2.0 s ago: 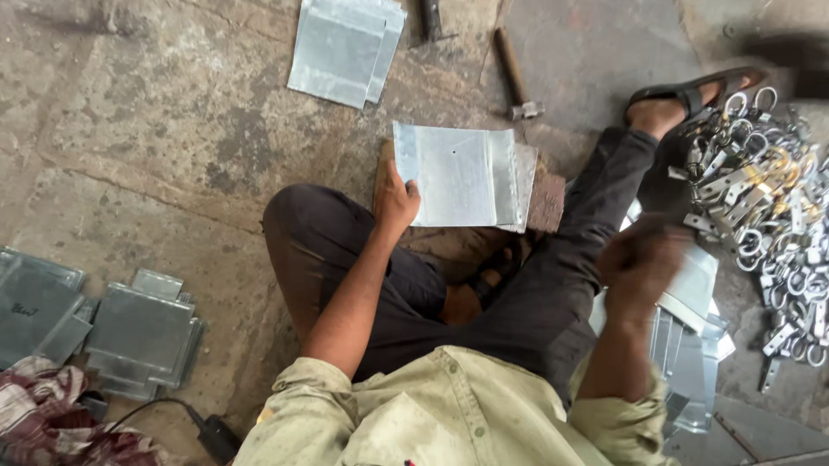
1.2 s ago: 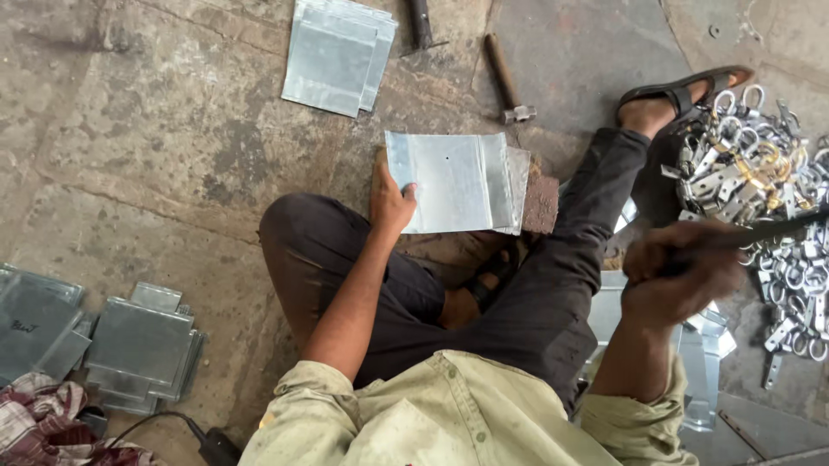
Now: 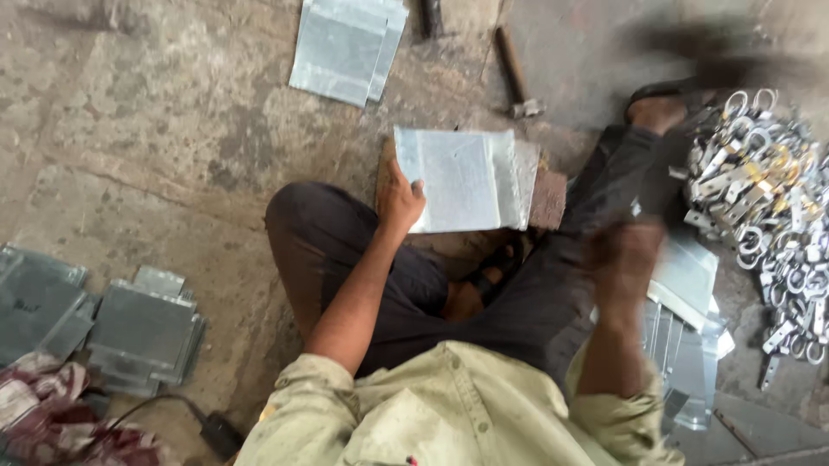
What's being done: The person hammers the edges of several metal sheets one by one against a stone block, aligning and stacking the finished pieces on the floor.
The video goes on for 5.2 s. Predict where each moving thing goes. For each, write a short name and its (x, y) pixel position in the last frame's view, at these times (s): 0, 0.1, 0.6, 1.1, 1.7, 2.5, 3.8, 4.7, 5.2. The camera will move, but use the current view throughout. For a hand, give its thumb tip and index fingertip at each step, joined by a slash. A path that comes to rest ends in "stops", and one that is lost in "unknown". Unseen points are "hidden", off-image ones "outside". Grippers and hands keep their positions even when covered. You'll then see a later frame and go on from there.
galvanized metal sheet with a small hole: (457, 180) (457, 180) (459, 184) (457, 181) (454, 186) (461, 188) (490, 164) (478, 177) (490, 185)
ball-peen hammer with a metal handle: (674, 142) (783, 230) (595, 158) (514, 186) (507, 189) (522, 171) (570, 225) stops
left hand: (420, 183)/(391, 158) (420, 183)/(393, 161) (420, 185)/(390, 160) (420, 186)/(393, 162) (417, 189)/(387, 164) (421, 189)/(396, 166) (438, 189)/(472, 179) (470, 254)/(478, 199) (488, 180)/(485, 154)
right hand: (640, 224)/(625, 225) (710, 277)/(677, 240) (574, 214)/(573, 224) (533, 213)/(524, 230) (553, 207)/(541, 213) (533, 216)/(519, 229) (567, 250)/(548, 267) (558, 250)/(540, 265) (563, 255)/(543, 268)

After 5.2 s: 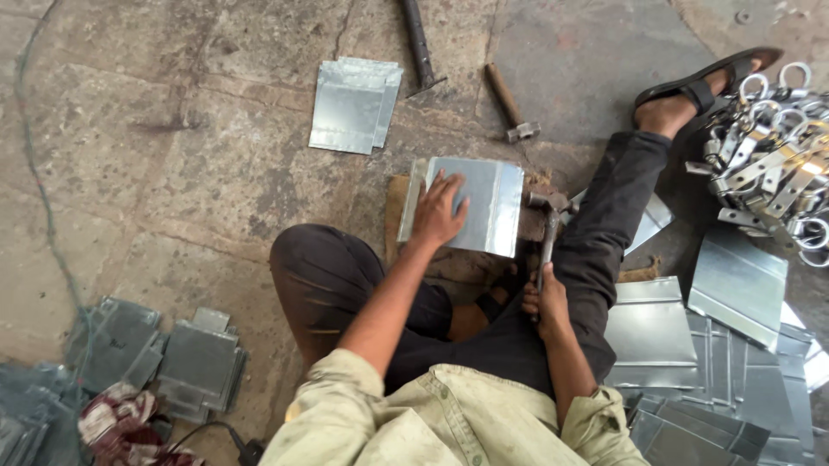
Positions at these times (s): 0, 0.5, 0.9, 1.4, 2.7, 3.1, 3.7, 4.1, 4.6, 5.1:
galvanized metal sheet with a small hole: (469, 205) (468, 198) (468, 197) (467, 200) (469, 190) (471, 190) (466, 190) (468, 190) (469, 181) (471, 181)
ball-peen hammer with a metal handle: (549, 237) (676, 244) (519, 198) (613, 204) (595, 219) (668, 215) (643, 145) (545, 222) (765, 333) (755, 235)
left hand: (466, 201)/(460, 178) (466, 185)/(460, 162) (464, 183)/(458, 161) (462, 187)/(458, 163) (465, 180)/(457, 154) (463, 180)/(458, 155) (459, 180)/(454, 156) (463, 182)/(458, 155) stops
right hand: (550, 263)/(533, 278) (621, 264)/(602, 262) (535, 237)/(544, 232) (564, 229)/(555, 225) (552, 238)/(543, 236) (649, 249)/(613, 244) (612, 242)/(600, 244) (547, 276)/(548, 281) (637, 286)/(618, 276) (690, 282)/(659, 279)

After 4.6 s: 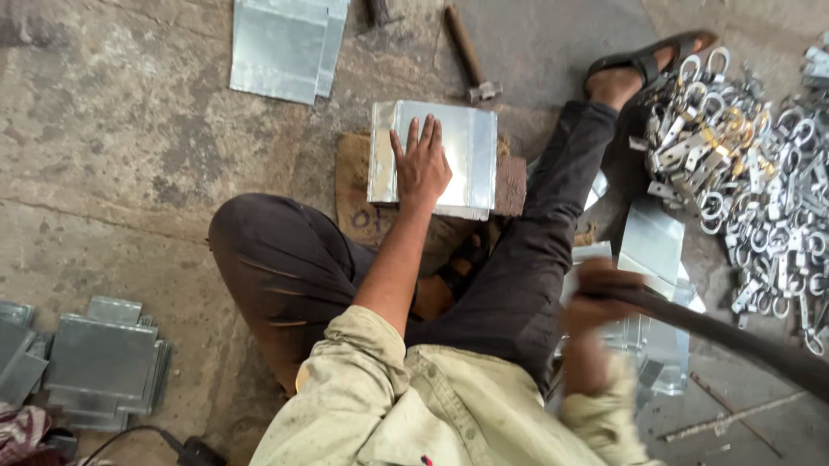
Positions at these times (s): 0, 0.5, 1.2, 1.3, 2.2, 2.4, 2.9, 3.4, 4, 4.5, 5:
galvanized metal sheet with a small hole: (444, 155) (446, 154) (444, 157) (444, 156) (443, 155) (444, 153) (444, 169) (444, 180) (449, 174) (448, 174) (455, 176)
ball-peen hammer with a metal handle: (738, 337) (748, 252) (765, 308) (723, 321) (527, 216) (601, 225) (574, 231) (728, 377) (574, 138) (527, 179) (496, 182)
left hand: (442, 149)/(435, 122) (441, 156)/(436, 127) (441, 152)/(436, 125) (441, 153)/(435, 125) (439, 148)/(435, 119) (439, 150)/(435, 121) (438, 165)/(434, 135) (441, 181)/(437, 150) (445, 174)/(440, 143) (445, 177)/(439, 146) (459, 174)/(447, 143)
right hand: (624, 285)/(606, 274) (682, 289)/(649, 282) (678, 315)/(636, 294) (611, 303)/(583, 282) (527, 272)/(525, 281) (558, 279)/(548, 290) (547, 296)/(542, 294) (686, 371)/(677, 319) (546, 188)/(535, 200) (519, 215)/(511, 228) (498, 220)/(508, 194)

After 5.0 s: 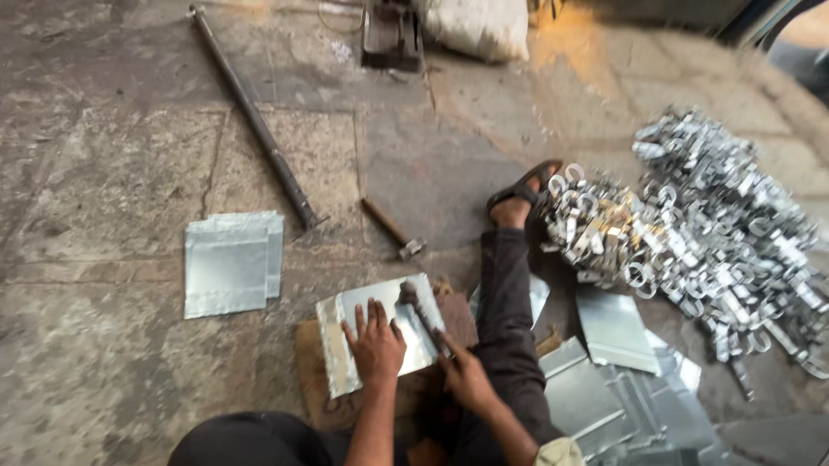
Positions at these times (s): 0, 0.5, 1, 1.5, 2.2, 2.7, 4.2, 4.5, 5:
galvanized metal sheet with a small hole: (391, 329) (387, 338) (390, 338) (391, 328) (387, 314) (378, 312) (368, 310) (365, 310) (368, 327)
ball-peen hammer with a metal handle: (426, 322) (417, 330) (425, 329) (431, 323) (446, 340) (460, 342) stops
left hand: (393, 326)/(376, 303) (388, 332)/(370, 309) (385, 332)/(372, 312) (386, 322)/(374, 301) (381, 311)/(370, 288) (373, 307)/(362, 284) (355, 360)/(344, 371) (324, 317)/(280, 308) (329, 335)/(285, 339)
right hand: (440, 356)/(440, 329) (434, 360)/(432, 333) (440, 365)/(441, 339) (450, 350)/(451, 318) (457, 366)/(457, 341) (474, 372)/(474, 355) (467, 372)/(471, 356) (463, 373)/(466, 358) (466, 363)/(461, 361)

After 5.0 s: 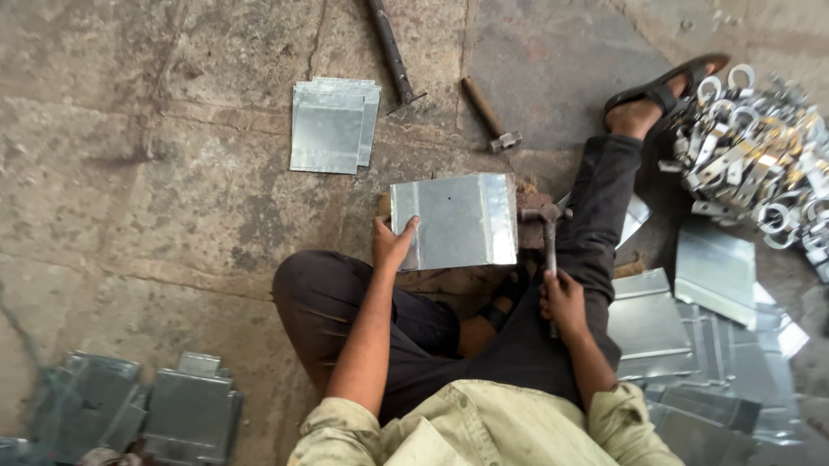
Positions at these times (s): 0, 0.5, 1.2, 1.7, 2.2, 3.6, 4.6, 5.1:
ball-peen hammer with a metal handle: (551, 249) (502, 240) (595, 202) (507, 206) (572, 222) (514, 217) (742, 304) (697, 246)
right hand: (547, 273)/(543, 270) (507, 272)/(517, 278) (577, 276)/(561, 284) (529, 237)/(518, 263) (553, 254)/(548, 253) (535, 262)/(531, 276) (667, 301)/(619, 275) (666, 289)/(626, 271)

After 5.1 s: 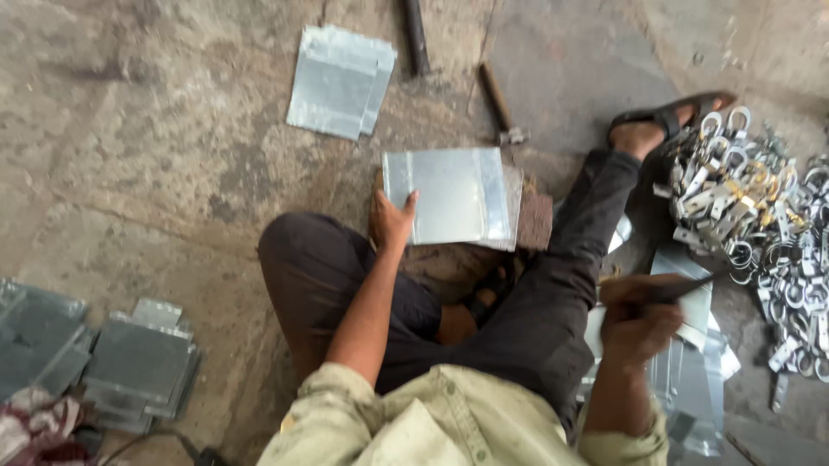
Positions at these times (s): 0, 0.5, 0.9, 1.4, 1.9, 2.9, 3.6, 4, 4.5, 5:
ball-peen hammer with a metal handle: (706, 280) (537, 229) (732, 361) (748, 304) (556, 239) (616, 291) (542, 266) (715, 323) (614, 242) (583, 237)
right hand: (669, 315)/(630, 290) (543, 292)/(534, 299) (652, 334)/(622, 292) (685, 323)/(666, 297) (552, 297)/(542, 311) (587, 319)/(563, 300) (537, 295)/(527, 295) (651, 329)/(627, 310) (592, 287)/(575, 295) (569, 280)/(556, 292)

